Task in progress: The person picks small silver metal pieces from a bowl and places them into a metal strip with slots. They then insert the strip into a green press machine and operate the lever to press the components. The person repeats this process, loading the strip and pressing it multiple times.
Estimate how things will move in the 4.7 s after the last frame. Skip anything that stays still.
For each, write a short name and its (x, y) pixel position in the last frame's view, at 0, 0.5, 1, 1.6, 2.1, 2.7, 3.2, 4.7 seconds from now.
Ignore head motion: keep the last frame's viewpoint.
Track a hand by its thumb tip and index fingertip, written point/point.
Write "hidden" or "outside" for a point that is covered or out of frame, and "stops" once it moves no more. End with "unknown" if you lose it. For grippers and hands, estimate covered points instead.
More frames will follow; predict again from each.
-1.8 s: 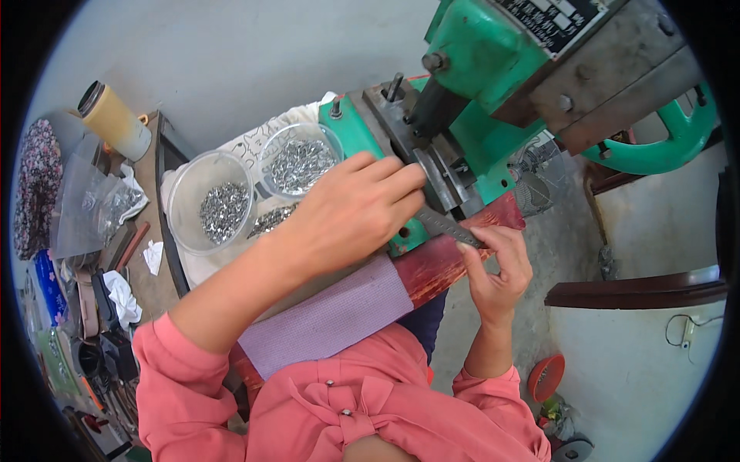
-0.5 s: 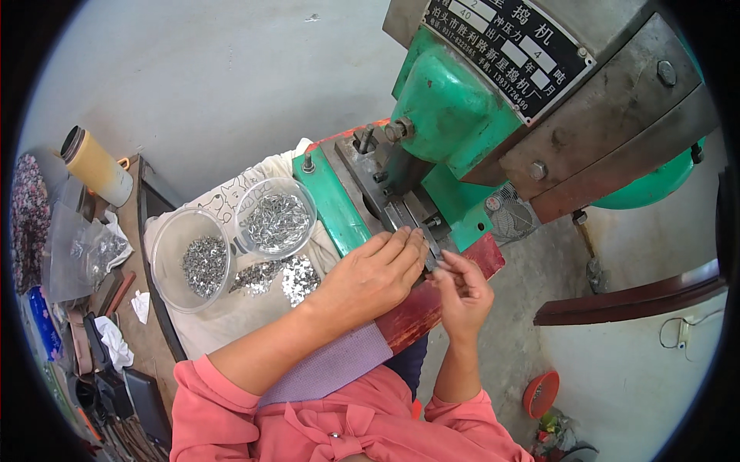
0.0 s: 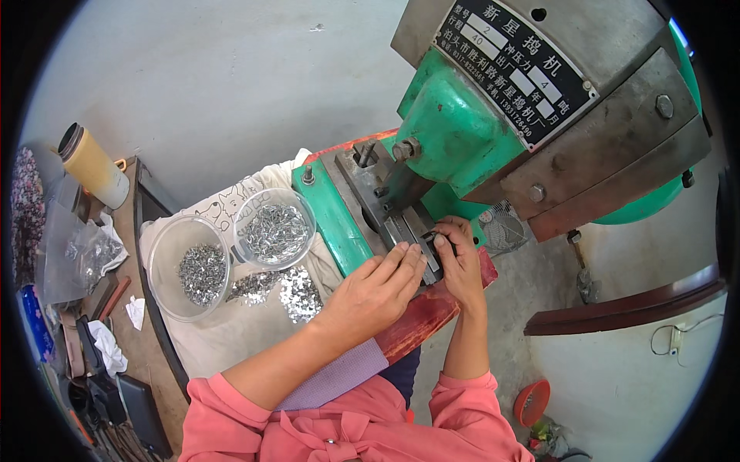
slotted dark metal strip: (410, 240) (412, 242) (407, 250) (409, 252) (400, 221) (395, 220) (396, 217) (409, 253)
plain dark metal cover bar: (414, 238) (415, 240) (412, 247) (413, 249) (405, 218) (399, 217) (401, 214) (414, 251)
green press handwheel: (647, 191) (647, 191) (647, 191) (650, 202) (651, 207) hidden hidden (641, 201)
steel sliding die block: (407, 231) (407, 231) (407, 231) (409, 248) (404, 220) (401, 219) (402, 218) (413, 250)
left hand: (399, 289)/(419, 258) (397, 292)/(420, 260) (401, 294)/(380, 223) (410, 286)/(383, 222) (399, 240)/(372, 181) (399, 240)/(370, 183) (399, 242)/(373, 181) (403, 285)/(382, 222)
right hand: (434, 238)/(430, 232) (436, 228)/(431, 231) (614, 242)/(623, 234) (671, 180)/(668, 171) unknown

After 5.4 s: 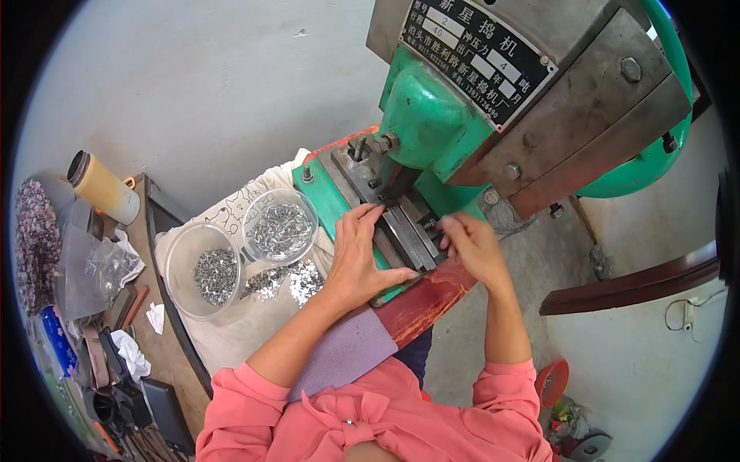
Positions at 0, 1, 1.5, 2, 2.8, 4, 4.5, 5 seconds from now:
slotted dark metal strip: (406, 238) (410, 241) (416, 330) (305, 353) (298, 351) (286, 376) (190, 260) (268, 332)
plain dark metal cover bar: (410, 236) (414, 239) (414, 329) (297, 359) (301, 360) (371, 341) hidden hidden
left hand: (410, 277)/(380, 205) (380, 284)/(367, 246) (372, 348)/(364, 280) (288, 370)/(287, 351) (293, 374)/(287, 345) (277, 369)/(297, 362) (188, 282)/(186, 261) (247, 347)/(262, 338)
right hand: (448, 216)/(443, 230) (418, 272)/(438, 270) (427, 353)/(436, 343) (335, 353)/(335, 337) (336, 358)/(327, 346) (310, 367)/(287, 356) (346, 358)/(339, 344) (368, 332)/(364, 326)

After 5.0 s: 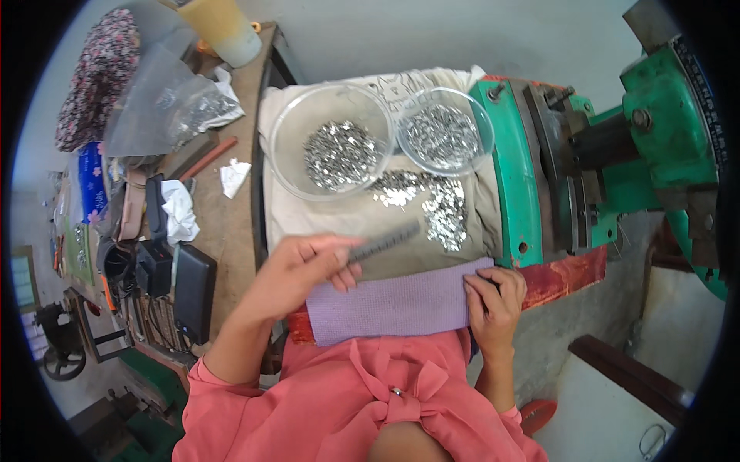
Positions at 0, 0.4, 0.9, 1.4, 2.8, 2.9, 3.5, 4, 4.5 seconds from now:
slotted dark metal strip: (380, 244) (408, 298) (404, 294) (394, 290) (407, 294) stops
left hand: (342, 250)/(362, 245) (385, 291)/(389, 294) (368, 306)/(366, 285) (361, 292)/(361, 270) (371, 250)/(377, 235) (379, 239)/(380, 225) (361, 262)/(358, 246) (365, 263)/(361, 250) (368, 258)/(362, 252)
right hand: (468, 287)/(471, 278) (465, 284)/(468, 274) (456, 299)/(463, 288) (382, 301)/(382, 286) (409, 193)/(405, 176) (431, 218)/(428, 206) (405, 237)/(404, 224) (405, 252)/(406, 244) (414, 271)/(413, 260)

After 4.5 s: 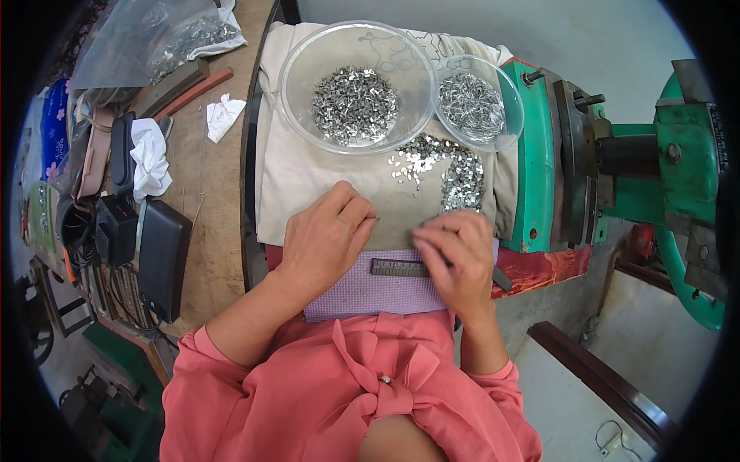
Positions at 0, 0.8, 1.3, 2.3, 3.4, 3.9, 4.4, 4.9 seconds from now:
slotted dark metal strip: (407, 268) (393, 267) (408, 268) (383, 266) (393, 267) (415, 269) stops
left hand: (369, 225)/(364, 218) (369, 272)/(368, 262) (369, 274)/(371, 262) (373, 279)/(373, 257) (380, 278)/(378, 264) (385, 273)/(385, 266) (380, 230)/(384, 205) (373, 251)/(395, 228)
right hand: (419, 244)/(422, 232) (403, 253)/(407, 245) (427, 214)/(431, 202) (397, 272)/(400, 263) (412, 274)/(414, 268) (428, 198)/(432, 187) (426, 193)/(428, 183) (439, 222)/(441, 211)

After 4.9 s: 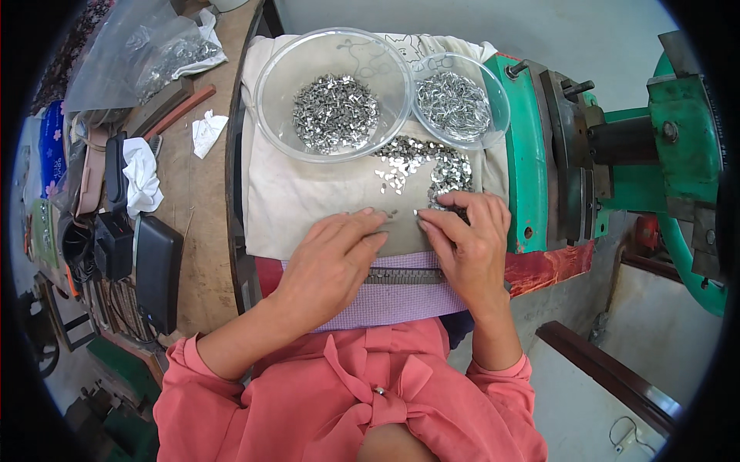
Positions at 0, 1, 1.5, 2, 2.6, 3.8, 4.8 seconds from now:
left hand: (363, 259)/(383, 235) (379, 226)/(384, 215) (381, 223)/(379, 217) (383, 283)/(384, 276) (388, 288)/(390, 269) (386, 284)/(384, 272) (378, 290)/(379, 269)
right hand: (429, 226)/(430, 214) (409, 274)/(414, 268) (418, 217)/(423, 209) (412, 280)/(417, 274) (404, 201)/(406, 193) (404, 206)/(405, 195) (415, 221)/(417, 211)

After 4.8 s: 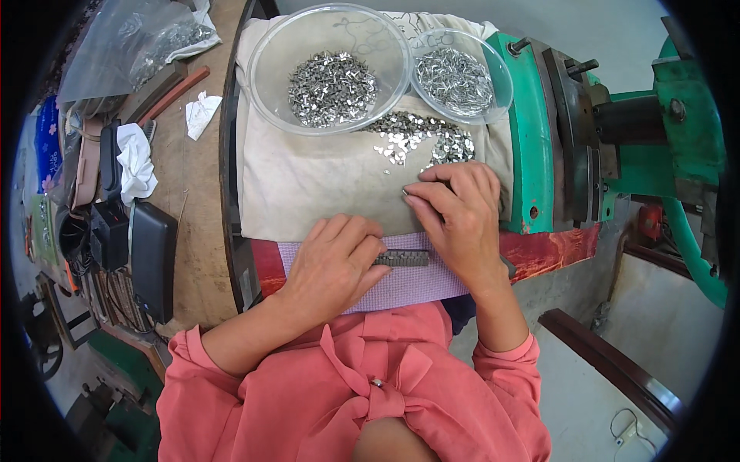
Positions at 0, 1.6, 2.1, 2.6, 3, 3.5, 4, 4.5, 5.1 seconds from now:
slotted dark metal strip: (392, 258) (387, 258) (385, 258) (389, 258) (388, 261) (384, 266) (395, 265) (370, 265) (370, 265)
left hand: (379, 273)/(379, 250) (379, 273)/(380, 252) (378, 274)/(377, 251) (380, 271)/(380, 252) (378, 276)/(381, 255) (376, 278)/(378, 258) (379, 271)/(383, 264) (364, 203)/(371, 188) (367, 194)/(370, 193)
right hand: (416, 200)/(418, 190) (403, 189)/(404, 178) (391, 197)/(400, 190) (406, 208)/(410, 201) (412, 261)/(414, 250) (409, 257)/(412, 249) (422, 227)/(426, 218) (413, 190)/(421, 186) (424, 272)/(431, 264)

